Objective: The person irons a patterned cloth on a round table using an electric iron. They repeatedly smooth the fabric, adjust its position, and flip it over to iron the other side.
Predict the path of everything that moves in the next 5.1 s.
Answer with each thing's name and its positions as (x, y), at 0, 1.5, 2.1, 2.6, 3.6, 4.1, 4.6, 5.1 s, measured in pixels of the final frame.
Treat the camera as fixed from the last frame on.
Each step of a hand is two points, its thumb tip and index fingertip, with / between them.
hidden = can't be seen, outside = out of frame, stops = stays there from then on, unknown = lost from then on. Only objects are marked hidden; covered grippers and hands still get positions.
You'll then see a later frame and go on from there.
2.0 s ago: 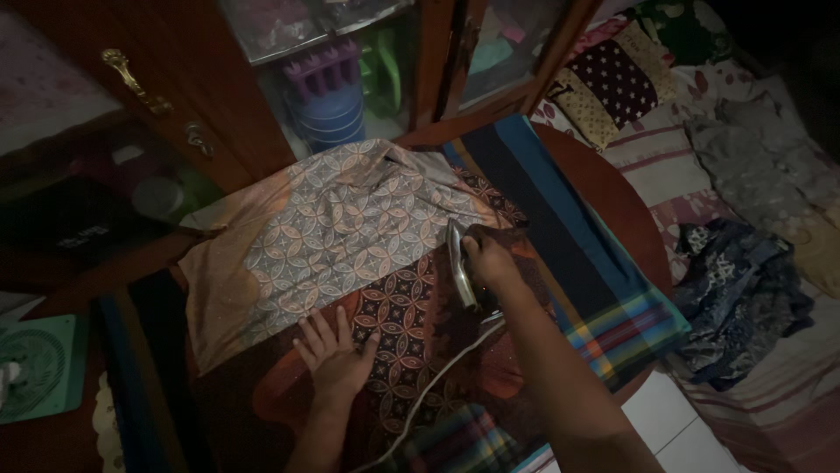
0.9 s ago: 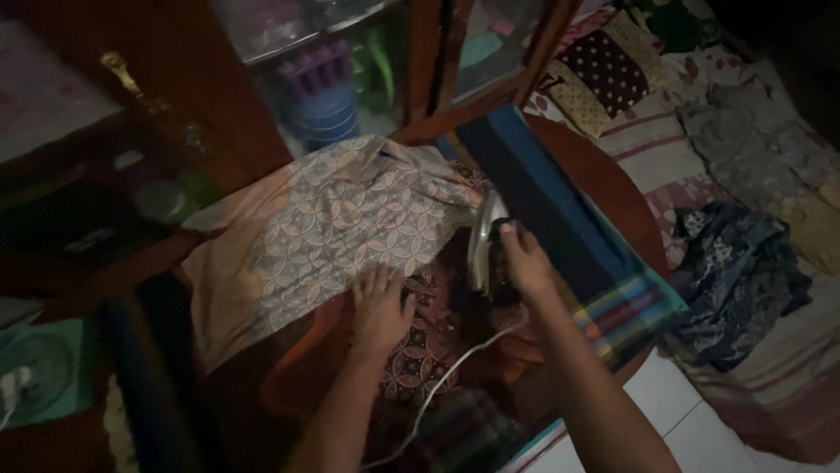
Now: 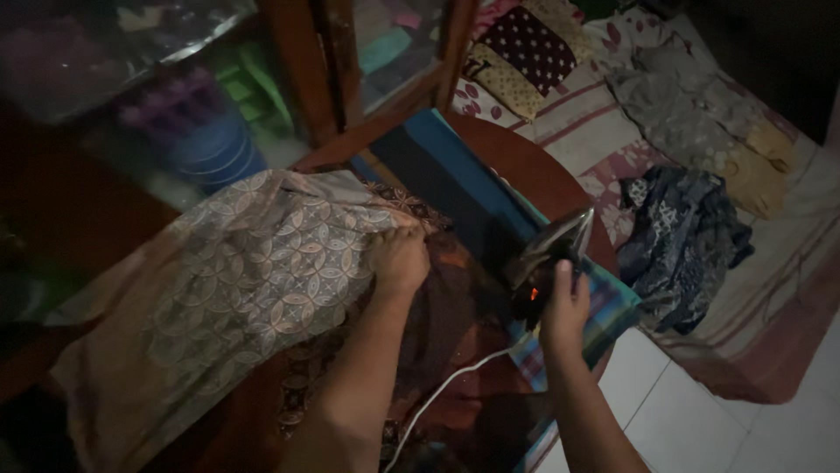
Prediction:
electric iron with white cord: (549, 265) (585, 281) (584, 293) (586, 295) (543, 277) (379, 364) (392, 354) (441, 331)
left hand: (422, 243)/(417, 226) (337, 299)/(328, 290) (320, 332)/(307, 324) (380, 278)/(368, 255) (309, 350)/(291, 332) (275, 375)/(260, 367) (321, 400)/(284, 370) (384, 384)/(357, 345)
right hand: (567, 265)/(559, 260) (564, 311)/(578, 303) (564, 314)/(574, 304) (566, 319)/(580, 307) (537, 300)/(554, 271) (384, 373)/(391, 346) (375, 344)/(393, 326) (434, 304)/(448, 328)

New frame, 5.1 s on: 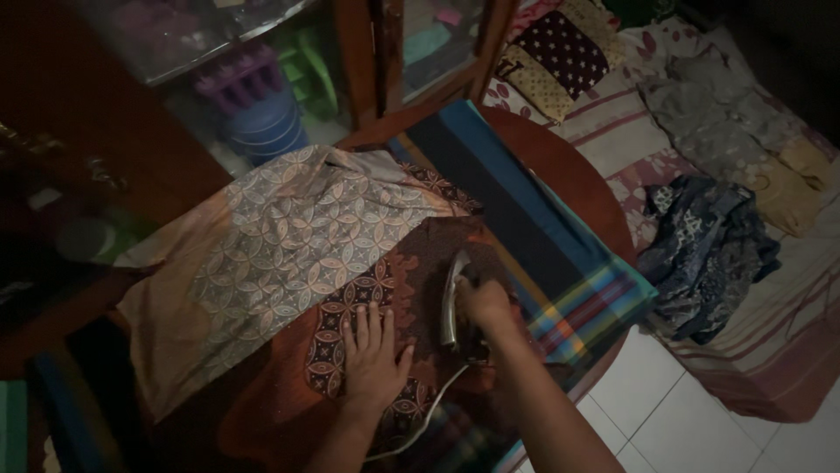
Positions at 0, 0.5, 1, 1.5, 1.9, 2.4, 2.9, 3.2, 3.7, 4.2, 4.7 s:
electric iron with white cord: (462, 305) (474, 305) (496, 283) (412, 326) (397, 335) (399, 299) (403, 304) (402, 337) (364, 344) (359, 332) (362, 370)
left hand: (408, 347)/(385, 309) (417, 332)/(407, 293) (411, 330)/(386, 293) (340, 359)/(304, 330) (334, 360)/(298, 333) (327, 369)/(287, 342) (287, 406)/(242, 384) (266, 423)/(216, 406) (249, 437)/(186, 424) (244, 448)/(164, 439) (227, 467)/(164, 455)
right hand: (458, 279)/(469, 304) (478, 272)/(486, 277) (511, 245)/(504, 267) (407, 304)/(415, 317) (385, 317)/(402, 306) (387, 273)/(414, 256) (395, 282)/(413, 264) (391, 320)/(403, 311) (343, 325)/(370, 322) (337, 311)/(362, 305) (342, 357)/(361, 350)

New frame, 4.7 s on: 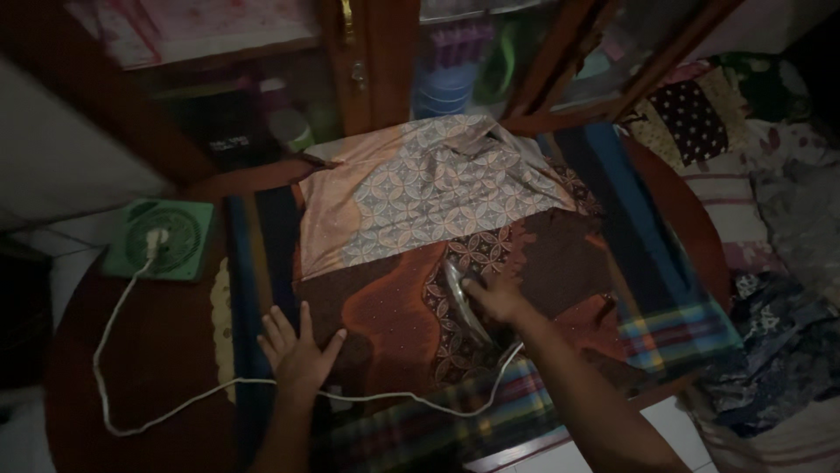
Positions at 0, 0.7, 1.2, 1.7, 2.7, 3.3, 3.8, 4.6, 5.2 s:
electric iron with white cord: (471, 301) (419, 292) (413, 292) (402, 325) (369, 308) (368, 347) (370, 369) (361, 365) (341, 331)
left hand: (344, 332)/(300, 303) (330, 338)/(291, 310) (319, 340)/(290, 314) (308, 355)/(286, 320) (327, 384)/(301, 341) (325, 387)/(289, 342) (322, 391)/(283, 345) (314, 394)/(277, 353) (300, 393)/(277, 358)
right hand: (465, 281)/(471, 287) (409, 270)/(423, 264) (399, 266)/(412, 269) (388, 304)/(408, 301) (356, 282)/(369, 287) (352, 326)/(360, 304) (354, 351)/(369, 347) (345, 344)/(361, 353) (328, 306)/(345, 307)

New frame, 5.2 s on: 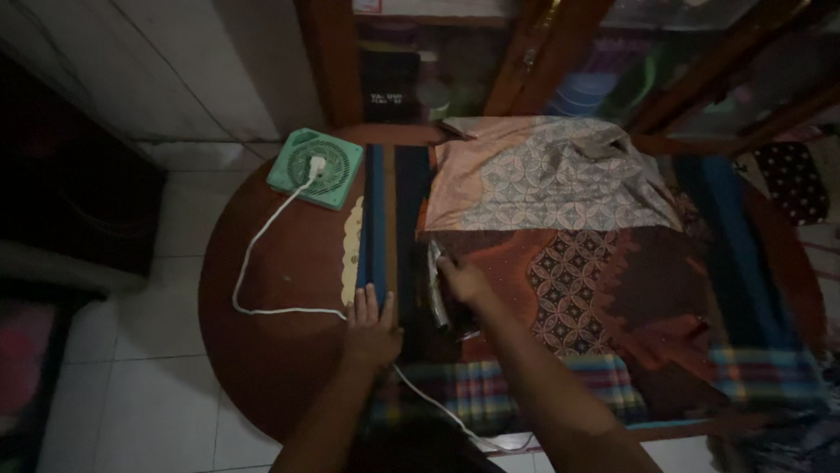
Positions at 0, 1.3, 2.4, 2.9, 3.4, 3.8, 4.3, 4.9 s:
electric iron with white cord: (444, 286) (444, 316) (443, 296) (456, 263) (441, 259) (472, 266) (466, 264) (443, 261)
left hand: (403, 329)/(388, 292) (420, 239)/(416, 234) (420, 232)/(422, 225) (420, 231)/(418, 229) stops
right hand: (441, 259)/(449, 267) (441, 295)/(445, 291) (443, 285)/(453, 285) (455, 262)/(467, 256) (445, 262)/(456, 253) (474, 264)/(482, 260) (467, 261)/(474, 258) (443, 261)/(451, 253)

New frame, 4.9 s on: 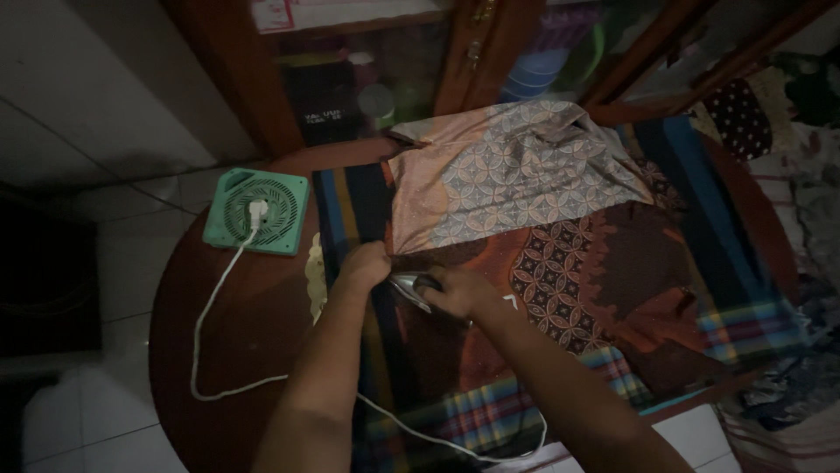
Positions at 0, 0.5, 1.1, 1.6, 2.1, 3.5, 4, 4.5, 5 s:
electric iron with white cord: (421, 290) (461, 308) (446, 344) (448, 350) (456, 363) (526, 348) (583, 349) (592, 348) (538, 349)
left hand: (385, 256)/(382, 257) (411, 311)/(406, 278) (396, 309)/(385, 279) (429, 388)/(414, 394) (424, 389)/(415, 394) (454, 386)/(442, 343) (453, 384)/(441, 341) (451, 383)/(436, 339) (434, 384)/(416, 341)
right hand: (422, 293)/(428, 278) (455, 297)/(462, 283) (439, 325)/(452, 321) (444, 339)/(452, 320) (444, 344)/(461, 328) (532, 323)/(547, 334) (598, 325)/(606, 328) (612, 319)/(607, 325) (540, 330)/(534, 328)

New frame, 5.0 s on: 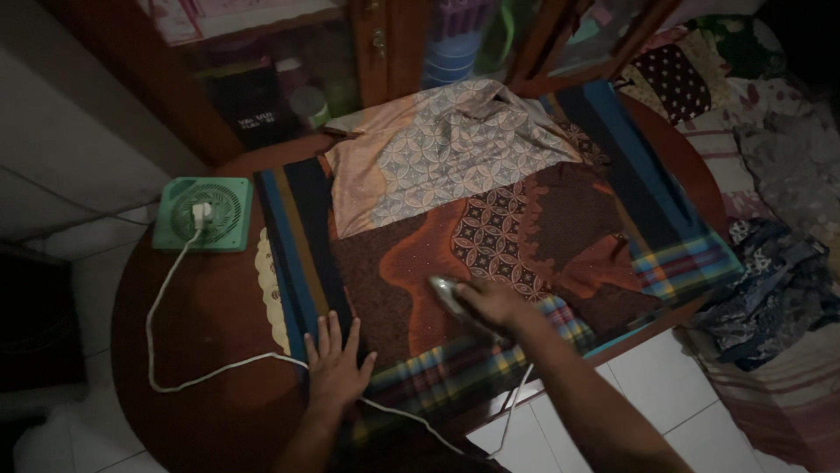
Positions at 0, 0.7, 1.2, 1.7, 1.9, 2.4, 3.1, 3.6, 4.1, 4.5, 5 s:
electric iron with white cord: (465, 306) (466, 295) (502, 273) (518, 268) (506, 269) (449, 272) (391, 317) (417, 340) (480, 317) (500, 295) (525, 271)
left hand: (373, 354)/(353, 316) (380, 354)/(365, 315) (380, 353)/(364, 315) (377, 354)/(364, 313) (378, 355)/(360, 313) (371, 357)/(351, 321) (302, 347)/(291, 327) (349, 323)/(333, 297) (406, 337)/(381, 299) stops
right hand: (460, 286)/(463, 289) (456, 278)/(472, 274) (501, 245)/(526, 240) (520, 235)/(532, 247) (504, 240)/(511, 243) (437, 251)/(447, 244) (376, 309)/(387, 297) (411, 332)/(415, 313) (482, 292)/(496, 301) (517, 268)/(523, 286) (529, 252)/(543, 245)

